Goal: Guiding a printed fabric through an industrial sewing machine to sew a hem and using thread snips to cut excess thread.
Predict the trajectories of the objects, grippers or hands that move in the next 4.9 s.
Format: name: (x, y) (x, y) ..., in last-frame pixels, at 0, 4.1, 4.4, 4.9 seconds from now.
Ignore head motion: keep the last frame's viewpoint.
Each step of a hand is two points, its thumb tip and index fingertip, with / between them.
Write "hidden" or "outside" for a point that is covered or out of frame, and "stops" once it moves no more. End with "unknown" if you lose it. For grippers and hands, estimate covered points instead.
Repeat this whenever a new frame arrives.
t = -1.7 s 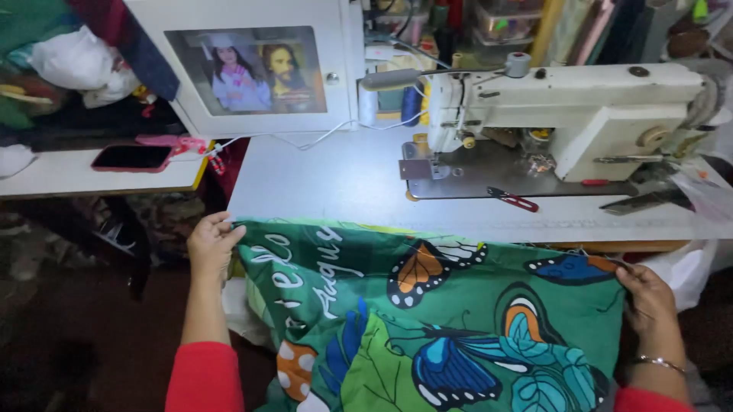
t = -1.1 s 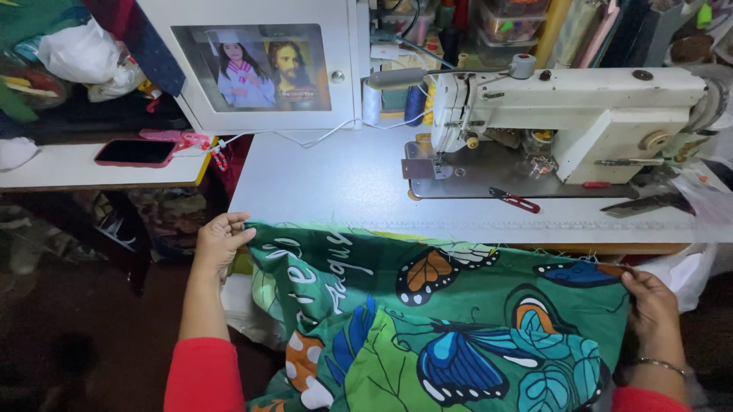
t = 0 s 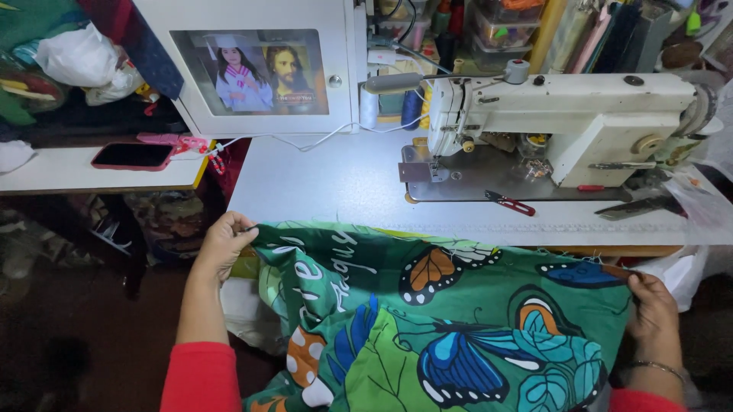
green printed fabric: (438, 324) (304, 233) (334, 197) (326, 202)
left hand: (256, 231)/(250, 227) (220, 47)/(224, 79) (268, 15)/(270, 11) (377, 125)/(374, 123)
right hand: (629, 276)/(639, 273) (457, 370)/(452, 368) (433, 260)/(437, 225) (422, 281)/(409, 279)

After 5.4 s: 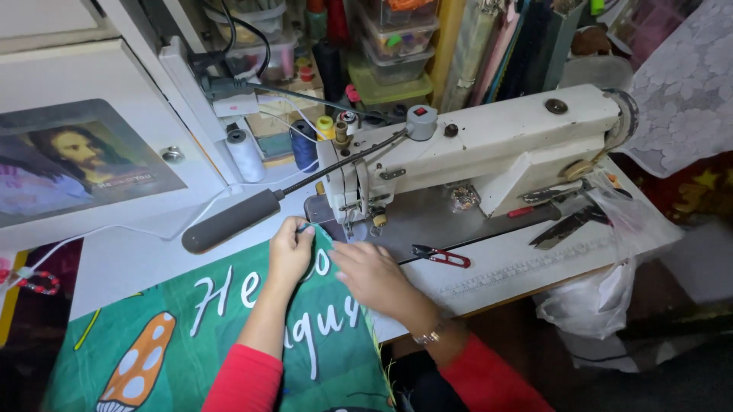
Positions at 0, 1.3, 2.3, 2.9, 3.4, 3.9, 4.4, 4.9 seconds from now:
green printed fabric: (218, 338) (216, 336) (217, 328) (219, 360) (238, 393) outside outside outside
left hand: (309, 230)/(308, 229) (334, 245)/(348, 245) (322, 241)/(328, 215) (337, 249)/(332, 218) (235, 314)/(238, 307) (236, 395)/(241, 391) outside outside
right hand: (341, 278)/(332, 260) (369, 246)/(364, 244) (404, 236)/(400, 222) (348, 260)/(355, 229) (381, 266)/(380, 266) (429, 267)/(430, 258) (455, 269)/(461, 267) (414, 248)/(421, 246)

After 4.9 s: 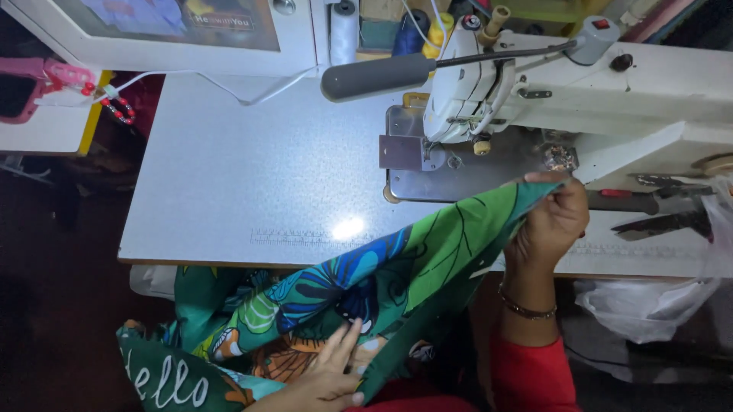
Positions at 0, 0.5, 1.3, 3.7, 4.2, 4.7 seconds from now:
green printed fabric: (344, 309) (348, 299) (327, 315) (358, 287) (350, 287) (350, 294)
left hand: (367, 394)/(382, 376) (371, 402)/(395, 375) (262, 310)/(264, 317) unknown
right hand: (524, 181)/(534, 181) (516, 156)/(520, 156) (528, 177)/(535, 171) (492, 207)/(482, 209) (490, 204)/(483, 211) (489, 211)/(486, 214)

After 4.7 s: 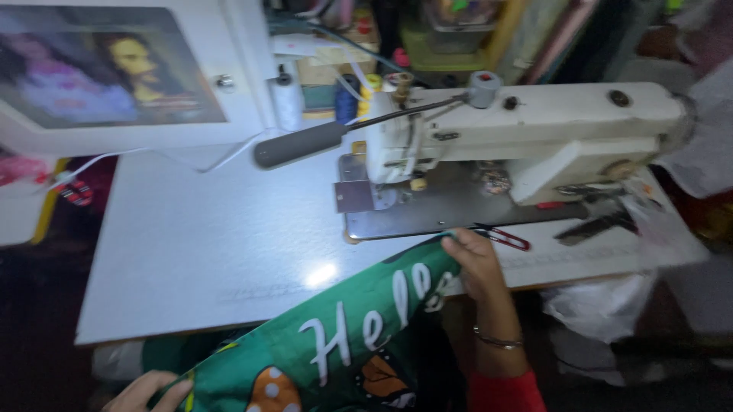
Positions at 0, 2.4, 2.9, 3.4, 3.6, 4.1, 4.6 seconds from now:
green printed fabric: (326, 343) (240, 370) (240, 328) (255, 336) (252, 299) (246, 286) (242, 292)
left hand: (187, 379)/(180, 389) outside (21, 225)/(26, 226) unknown
right hand: (444, 241)/(443, 245) (569, 264)/(582, 253) (389, 269)/(384, 266) (405, 286)/(409, 290) (381, 230)/(388, 234) (378, 212)/(385, 214) (384, 216)/(386, 220)

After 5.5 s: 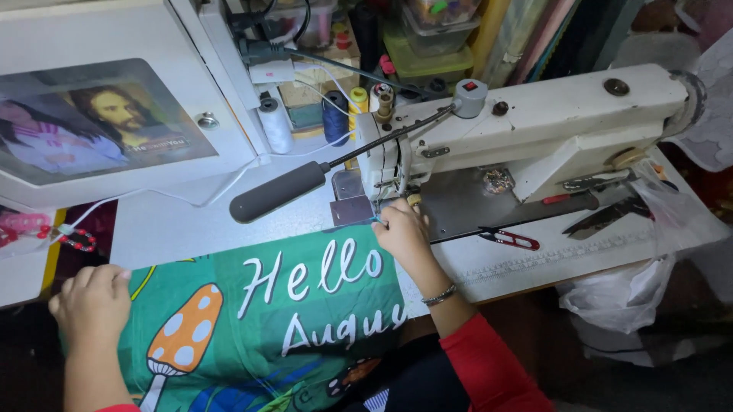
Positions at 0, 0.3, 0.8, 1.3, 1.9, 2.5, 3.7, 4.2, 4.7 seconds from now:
green printed fabric: (246, 320) (244, 328) (248, 329) (237, 327) (241, 323) (240, 314) (241, 316) (236, 315) (233, 307)
left hand: (123, 273)/(119, 273) (182, 265)/(181, 255) (291, 242)/(291, 245) (363, 254)/(363, 231) (372, 263)/(379, 230) (375, 251)/(379, 222) stops
right hand: (375, 225)/(388, 231) (377, 226)/(388, 228) (381, 224)/(388, 223) (377, 225)/(387, 224) (396, 219)/(381, 218) (619, 134)/(623, 120) (710, 93)/(697, 101) (692, 135)/(697, 126) (557, 213)/(581, 185)

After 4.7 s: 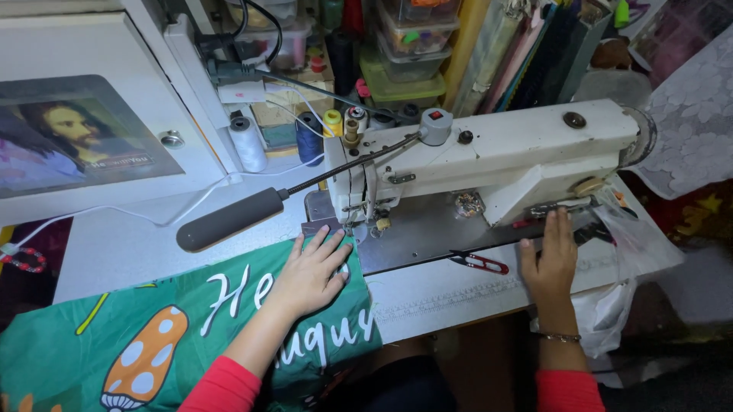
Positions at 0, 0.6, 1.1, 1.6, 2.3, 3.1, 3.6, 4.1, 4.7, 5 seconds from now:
green printed fabric: (195, 334) (196, 333) (196, 335) (194, 338) (195, 337) (204, 347) (201, 341) stops
left hand: (346, 276)/(351, 249) (346, 275)/(353, 248) (346, 272)/(353, 245) (346, 277)/(354, 250) (347, 275)/(354, 248) (193, 293)/(188, 273) (145, 286)/(128, 261) (92, 313)/(63, 304) outside (33, 377)/(14, 393)
right hand: (525, 238)/(547, 212) (518, 234)/(547, 207) (524, 234)/(544, 213) (526, 231)/(531, 224) (530, 233)/(544, 214) (405, 397)/(398, 384) (362, 383)/(356, 364) (364, 398)/(366, 393) (369, 383)/(376, 399) (369, 386)/(363, 393)

